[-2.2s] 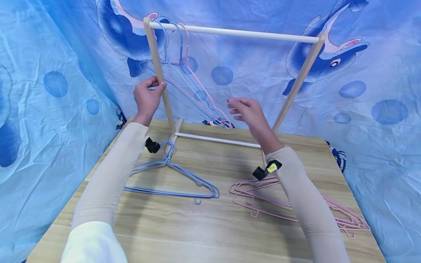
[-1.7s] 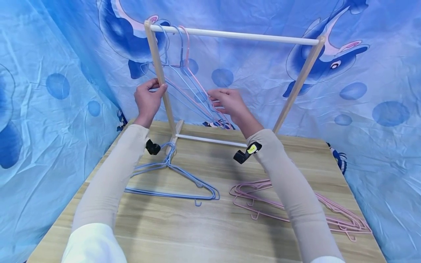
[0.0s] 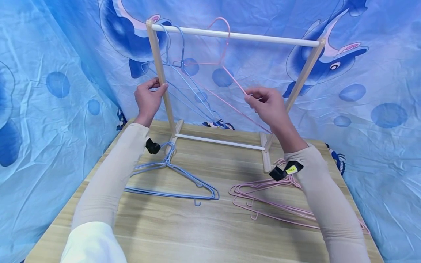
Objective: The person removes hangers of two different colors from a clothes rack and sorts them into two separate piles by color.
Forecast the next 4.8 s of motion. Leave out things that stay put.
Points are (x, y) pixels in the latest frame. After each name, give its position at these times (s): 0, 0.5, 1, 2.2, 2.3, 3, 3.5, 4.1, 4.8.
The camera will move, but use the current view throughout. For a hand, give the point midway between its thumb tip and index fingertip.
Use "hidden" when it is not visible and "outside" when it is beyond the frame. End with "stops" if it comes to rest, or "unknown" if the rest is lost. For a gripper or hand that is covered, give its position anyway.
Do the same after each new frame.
pink wire hanger: (224, 89) (246, 109) (266, 130) (294, 170) (297, 174) (294, 195) (292, 197) stops
right hand: (242, 94) (269, 113) (291, 134) (322, 177) (325, 181) (320, 195) (316, 199) (308, 165) (258, 109)

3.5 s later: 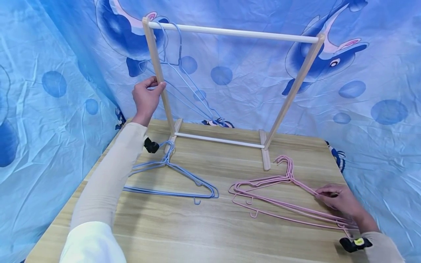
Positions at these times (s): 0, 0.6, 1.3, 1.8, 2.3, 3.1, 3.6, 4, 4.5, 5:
blue wire hanger: (186, 88) (186, 88) (186, 88) (186, 88) (186, 88) (186, 87) (189, 85) (197, 80) (210, 88) (223, 103)
right hand: (316, 197) (308, 163) (257, 107) (220, 89) (199, 87) (195, 90) (199, 84) (208, 81) (225, 92) (240, 106)

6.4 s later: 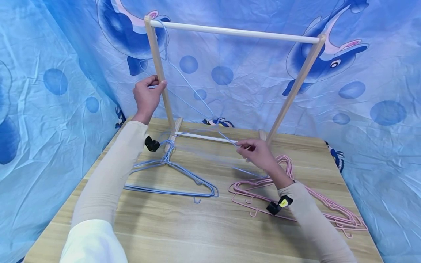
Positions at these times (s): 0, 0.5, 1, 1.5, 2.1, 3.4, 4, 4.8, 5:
blue wire hanger: (215, 150) (191, 161) (174, 168) (171, 173) (168, 178) stops
right hand: (233, 148) (209, 158) (191, 164) (185, 170) (185, 174) (210, 158) (216, 116) (190, 86) (186, 89)

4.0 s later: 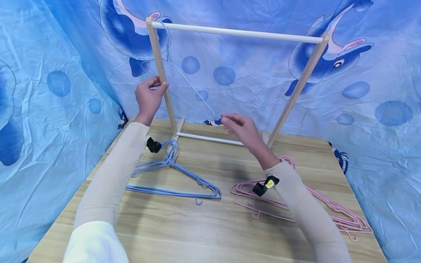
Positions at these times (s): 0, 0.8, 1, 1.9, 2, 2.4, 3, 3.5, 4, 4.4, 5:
light blue wire hanger: (178, 83) (178, 83) (178, 84) (185, 74) (188, 72) (202, 76) (215, 96) (226, 109) (223, 125) (213, 142) (188, 159)
right hand: (218, 117) (192, 87) (188, 90) (199, 80) (204, 80) (224, 86) (242, 104) (254, 115) (248, 129) (235, 140) (212, 159)

